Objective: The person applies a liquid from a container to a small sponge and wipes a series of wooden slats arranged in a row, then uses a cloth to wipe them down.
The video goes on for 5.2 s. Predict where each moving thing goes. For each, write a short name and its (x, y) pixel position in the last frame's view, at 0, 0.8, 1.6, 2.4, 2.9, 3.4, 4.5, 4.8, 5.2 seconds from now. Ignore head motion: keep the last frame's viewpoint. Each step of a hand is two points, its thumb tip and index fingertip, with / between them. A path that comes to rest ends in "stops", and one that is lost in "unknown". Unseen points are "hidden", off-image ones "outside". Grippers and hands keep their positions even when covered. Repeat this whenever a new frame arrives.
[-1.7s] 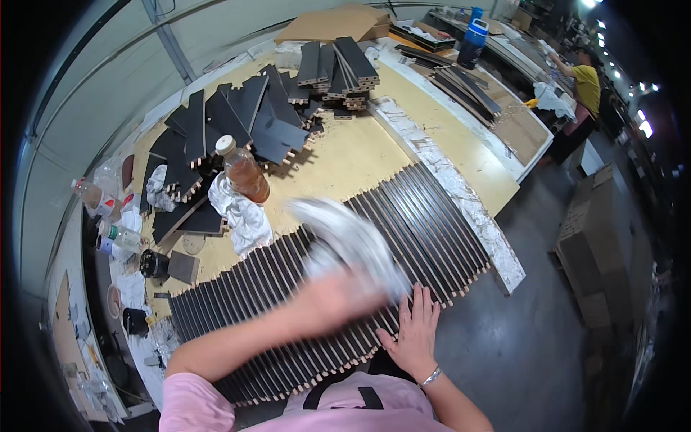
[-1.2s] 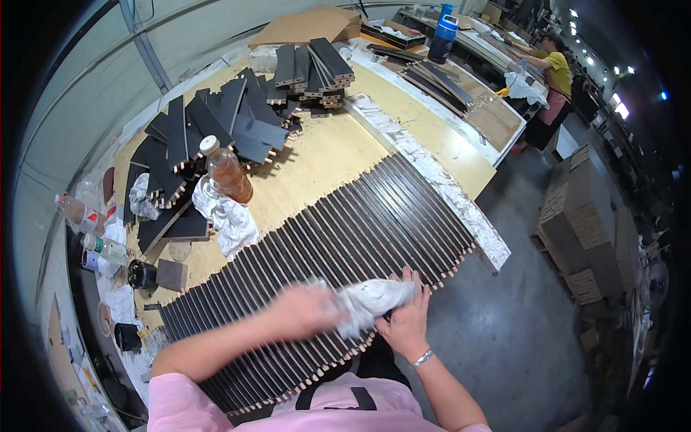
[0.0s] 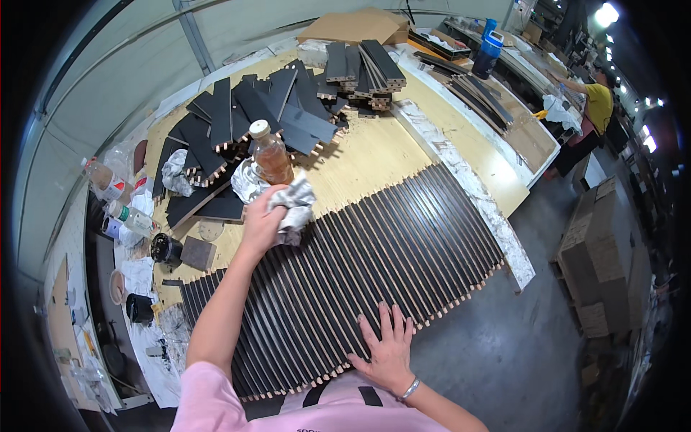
stained white cloth: (292, 210) (271, 242) (283, 319) (308, 309) (310, 332) (262, 264) (304, 314) (219, 247) (204, 277)
left hand: (281, 210)/(287, 190) (276, 250)/(280, 232) (260, 319)/(281, 296) (246, 274)/(253, 282) (299, 312)/(300, 262) (268, 285)/(281, 267) (286, 324)/(305, 316) (224, 264)/(233, 246) (210, 284)/(220, 277)
right hand: (350, 357)/(360, 319) (346, 360)/(355, 325) (310, 339)/(305, 293) (363, 291)/(364, 277) (320, 275)/(303, 259) (321, 366)/(336, 326) (311, 375)/(329, 336) (307, 371)/(328, 338) (294, 378)/(317, 356)

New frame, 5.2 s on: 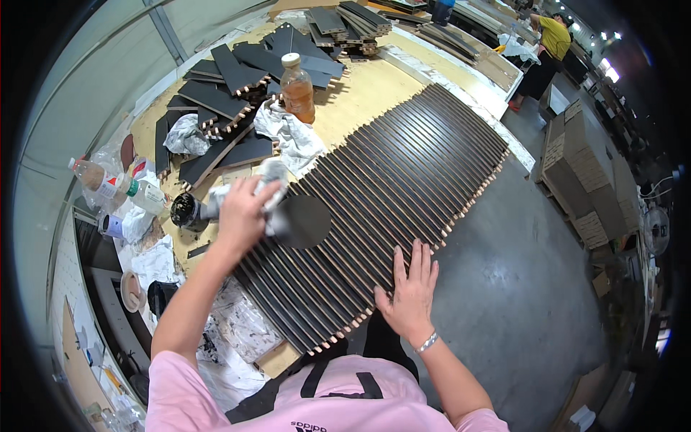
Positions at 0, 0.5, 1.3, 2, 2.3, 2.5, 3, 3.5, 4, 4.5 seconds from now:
stained white cloth: (262, 197) (307, 282) (327, 292) (286, 187) (330, 196) (405, 266) (448, 284) (460, 213) (397, 133) (335, 86)
left hand: (268, 206)/(284, 189) (292, 316)/(314, 313) (310, 313)/(331, 318) (295, 207)/(295, 179) (330, 210)/(340, 189) (395, 295)/(421, 280) (444, 286)/(466, 271) (480, 222)/(492, 200) (416, 135)/(429, 123) (403, 148)/(388, 115)
right hand: (378, 289)/(399, 248) (313, 349)/(328, 302) (301, 356)/(315, 313) (298, 352)/(313, 311) (302, 365)/(305, 329) (373, 357)/(380, 342) (449, 337)/(451, 330) (499, 180)/(501, 156) (467, 199)/(470, 165) (479, 172)/(483, 145)

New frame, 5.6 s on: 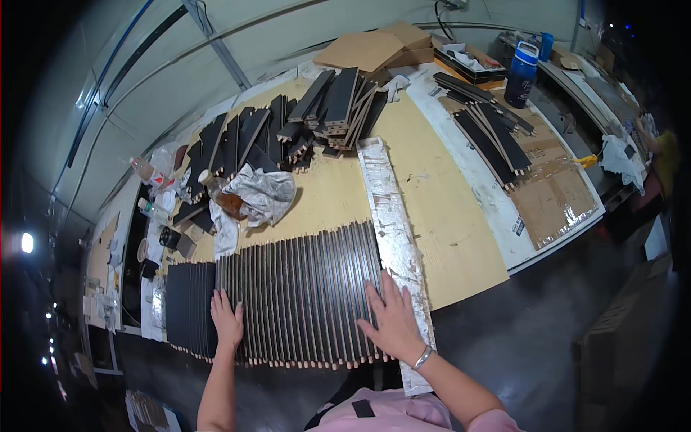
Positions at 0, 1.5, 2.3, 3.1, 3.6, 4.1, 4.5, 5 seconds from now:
row of black wooden slats: (275, 302) (285, 302) (290, 301) (296, 298) (299, 306) (306, 299) (288, 302) (291, 301)
long white stained board: (395, 254) (414, 248) stops
left hand: (240, 307)/(220, 289) (241, 300)/(217, 293) (370, 290)/(361, 250) (299, 241)/(300, 222) (303, 253)/(306, 237) (322, 263)/(324, 227) (230, 313)/(236, 280) (234, 334)/(245, 307)
right hand: (362, 322)/(374, 283) (417, 304)/(423, 273) (372, 308)/(390, 268) (318, 362)/(330, 341) (289, 333)/(312, 322) (308, 329)/(334, 314) (233, 348)/(250, 323) (235, 340)/(250, 320)

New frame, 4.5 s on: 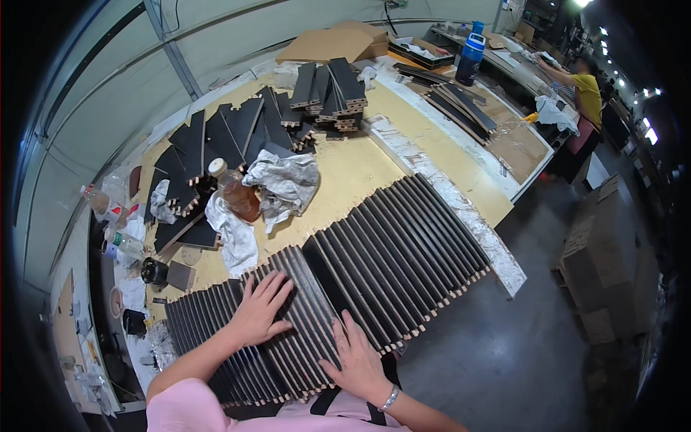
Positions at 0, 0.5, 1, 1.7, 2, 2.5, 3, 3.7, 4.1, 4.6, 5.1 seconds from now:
row of black wooden slats: (318, 302) (314, 305) (305, 310) (297, 315) (301, 316) (278, 324) (275, 323) (300, 317) (301, 308) (323, 306) (285, 322)
left hand: (291, 327)/(289, 282) (305, 351)/(311, 311) (301, 327)/(296, 281) (268, 354)/(255, 316) (189, 311)/(181, 288) (201, 310)/(200, 288) (203, 318)/(201, 293) (243, 263)/(258, 255) (250, 270)/(262, 255) (284, 250)/(294, 237) (151, 302)/(148, 275)
right hand: (321, 364)/(336, 320) (311, 357)/(326, 321) (318, 352)/(338, 315) (287, 386)/(289, 348) (256, 417)/(239, 384) (214, 421)/(207, 392) (208, 411)/(210, 394) (295, 380)/(336, 386) (309, 374)/(346, 379) (357, 358)/(388, 354) (352, 410)/(379, 402)

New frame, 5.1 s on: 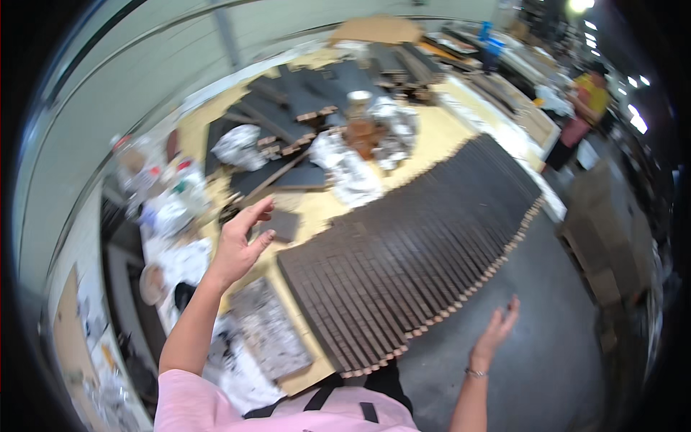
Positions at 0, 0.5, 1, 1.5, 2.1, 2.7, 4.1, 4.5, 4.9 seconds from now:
small yellow sponge with black face: hidden (220, 300) (219, 334) (229, 335) (233, 331) (223, 320) (206, 296) (207, 296) (208, 289)
flat metal spatula: hidden (184, 302) (184, 302) (184, 302) (186, 304) (175, 302) (176, 307) (180, 308) (166, 315)
left hand: (273, 235)/(270, 200) (222, 321)/(211, 302) (194, 348)/(204, 341) (202, 350)/(215, 344) (190, 314)/(188, 314) (179, 303)/(177, 303) (182, 315)/(182, 315) (185, 316)/(185, 316) (179, 331)/(176, 330)
right hand: (497, 313)/(514, 299) (265, 340)/(254, 330) (235, 355)/(227, 325) (226, 352)/(223, 320) (235, 335)/(231, 324) (217, 325)/(216, 312) (203, 290)/(201, 296) (204, 291)/(202, 297) (205, 286)/(205, 290)

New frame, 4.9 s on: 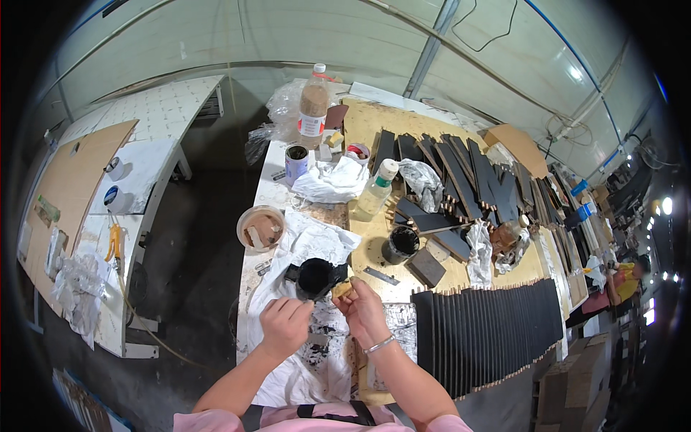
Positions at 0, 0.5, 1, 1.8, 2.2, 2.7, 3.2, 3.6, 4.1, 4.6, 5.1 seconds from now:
small yellow sponge with black face: (339, 281) (333, 287) (340, 287) (346, 286) (335, 286) (334, 288) (333, 294) (347, 298) (394, 319) (494, 324) (443, 396)
flat metal spatula: (323, 292) (309, 276) (312, 286) (302, 275) (306, 281) (316, 287) (307, 278) (313, 280) hidden hidden hidden
left hand: (309, 310)/(309, 308) (298, 289)/(298, 290) (302, 297)/(301, 297) (288, 277)/(288, 281) (295, 291)/(295, 293) (301, 294)/(302, 297) (295, 285)/(295, 287) (304, 287)/(298, 283) (348, 337)/(349, 337) (415, 406)/(413, 392) (417, 412)/(411, 396)
right hand: (352, 280)/(345, 283) (345, 285)/(336, 285) (353, 285)/(345, 290) (360, 286)/(351, 289) (348, 284)/(339, 288) (346, 286)/(337, 287) (345, 290)/(334, 291) (358, 296)/(343, 293) (408, 317)/(389, 313) (493, 332)/(496, 316) (446, 403)/(443, 392)

